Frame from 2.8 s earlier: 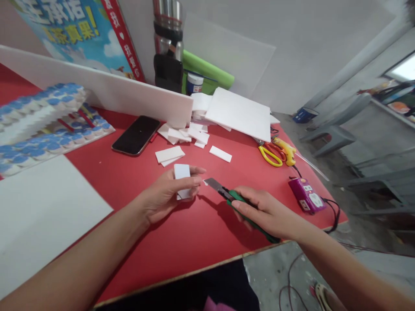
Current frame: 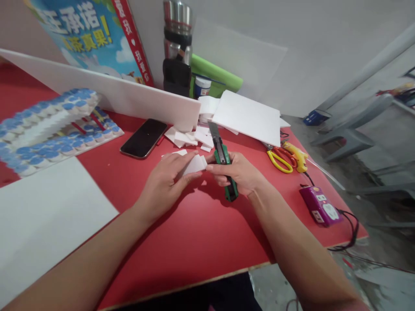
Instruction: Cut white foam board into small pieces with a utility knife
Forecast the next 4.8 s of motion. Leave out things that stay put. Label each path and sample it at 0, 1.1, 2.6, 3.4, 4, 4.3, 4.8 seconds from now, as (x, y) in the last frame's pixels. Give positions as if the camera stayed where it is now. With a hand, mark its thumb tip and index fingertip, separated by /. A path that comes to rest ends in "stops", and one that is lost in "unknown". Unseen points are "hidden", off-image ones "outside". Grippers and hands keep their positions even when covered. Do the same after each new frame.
green utility knife: (223, 162) (235, 160) (230, 166) (225, 172) (239, 164) (235, 179) (226, 177)
small white foam piece: (193, 167) (209, 178) (205, 175) (210, 180) stops
small white foam rectangle: (200, 162) (212, 175) (205, 174) (208, 178) stops
left hand: (201, 174)/(201, 155) (203, 181)/(211, 166) (201, 176)/(199, 166) (206, 185)/(209, 187) (205, 185)/(203, 190) (205, 185)/(201, 189) (206, 185)/(202, 187)
right hand: (204, 168)/(211, 164) (218, 174)/(217, 168) (216, 175)/(224, 172) (208, 181)/(224, 179) (230, 171)/(238, 170) (237, 186)/(236, 189) (220, 183)/(223, 184)

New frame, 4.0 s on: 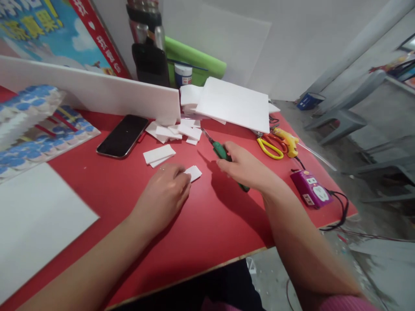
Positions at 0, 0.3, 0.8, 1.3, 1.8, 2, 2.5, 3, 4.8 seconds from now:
green utility knife: (224, 155) (221, 172) (210, 172) (209, 172) (209, 178) (208, 180) (208, 184) (217, 198) (229, 132)
small white foam rectangle: (192, 174) (192, 174) (192, 174) (192, 174) (192, 174) (192, 174) (192, 174) (192, 174) (143, 159)
left hand: (190, 181)/(189, 187) (190, 181)/(187, 186) (191, 181)/(188, 183) (191, 181)/(188, 183) (191, 181)/(188, 185) (191, 182)/(189, 184) (190, 181)/(189, 186) (189, 181)/(188, 186) (146, 155)/(154, 149)
right hand: (216, 164)/(223, 163) (223, 179)/(222, 182) (206, 178)/(208, 179) (208, 177)/(209, 179) (218, 183)/(218, 188) (218, 185)/(209, 176) (226, 194)/(211, 171) (236, 211)/(220, 180) (280, 211)/(276, 219)

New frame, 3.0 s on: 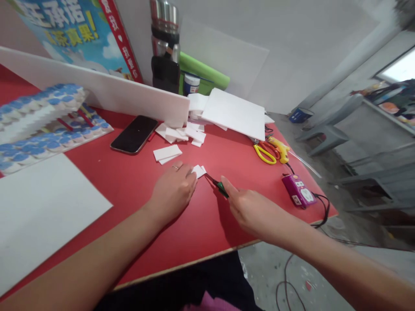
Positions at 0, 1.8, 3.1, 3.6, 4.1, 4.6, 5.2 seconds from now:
green utility knife: (222, 189) (234, 131) stops
small white foam rectangle: (197, 172) (157, 155) (148, 146) (177, 150) (177, 151) hidden hidden
small white foam offcut: hidden hidden hidden hidden hidden (220, 124) (210, 104)
left hand: (194, 177)/(193, 182) (161, 151)/(166, 146) (154, 144)/(165, 143) (162, 150)/(161, 136) (169, 151)/(165, 145) (166, 148)/(166, 144) (175, 162)/(168, 142)
right hand: (235, 205)/(221, 178) (273, 206)/(269, 214) (178, 137)/(176, 134) (184, 151)/(184, 144) (185, 156)/(181, 148) (229, 141)/(226, 142) (186, 141)/(190, 127)

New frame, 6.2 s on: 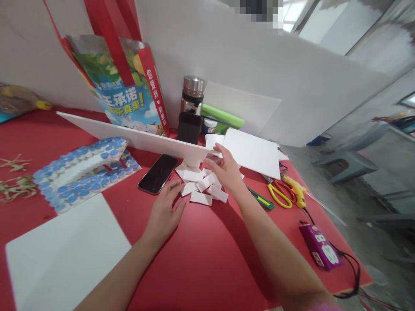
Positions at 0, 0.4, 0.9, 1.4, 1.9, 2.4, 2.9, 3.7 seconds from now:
long white foam board strip: (143, 141) (143, 137) (147, 137) (142, 139) (141, 140) (151, 138) (151, 139) (155, 140)
left hand: (186, 196)/(186, 186) (186, 196)/(187, 187) (187, 199)/(189, 189) (189, 201)/(192, 190) (189, 200)/(192, 191) (189, 201)/(192, 190) (177, 193)/(173, 175) (163, 183)/(157, 169)
right hand: (204, 161)/(211, 145) (200, 143)/(206, 152) (204, 137)/(213, 147) (202, 149)/(209, 139) (202, 146)/(207, 138) (209, 142)/(213, 137) (210, 141)/(214, 138) (207, 140)/(210, 146)

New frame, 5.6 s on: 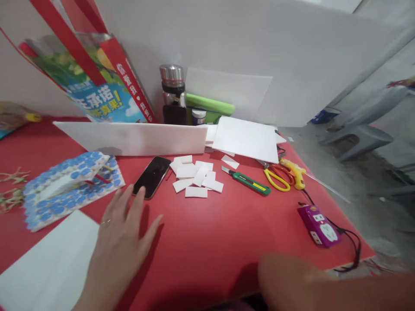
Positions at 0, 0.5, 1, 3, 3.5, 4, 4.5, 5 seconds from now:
pile of small white foam pieces: (196, 174) (196, 174) (196, 174) (196, 174) (196, 174) (196, 174) (196, 174) (201, 165)
square white foam sheet: (52, 268) (78, 256) (96, 248) (131, 245) (212, 178) (247, 167) (252, 192) (236, 239)

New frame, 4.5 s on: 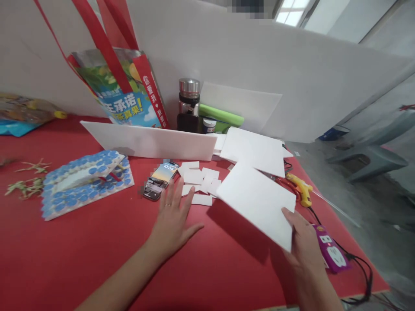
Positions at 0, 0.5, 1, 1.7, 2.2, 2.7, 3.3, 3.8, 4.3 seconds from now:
pile of small white foam pieces: (200, 181) (209, 170) stops
square white foam sheet: (258, 203) (238, 250) (231, 240) (214, 225) stops
yellow hot glue gun: (302, 188) (302, 188) (302, 188) (302, 188) (299, 183) (319, 191) (330, 225) (310, 218) (319, 220)
left hand: (202, 218)/(194, 186) (209, 180)/(210, 166) (190, 195)/(189, 178) (205, 222)/(213, 201) (205, 222)/(211, 202) (206, 221)/(211, 203) (205, 222)/(210, 203) (206, 221)/(211, 203) (232, 212)/(234, 203)
right hand: (278, 209)/(275, 208) (264, 245)/(260, 260) (249, 258)/(246, 275) (261, 263)/(262, 289) (297, 185)/(300, 187) (308, 194)/(316, 199) (313, 223)/(313, 231) (291, 231)/(297, 223) (303, 230)/(307, 226)

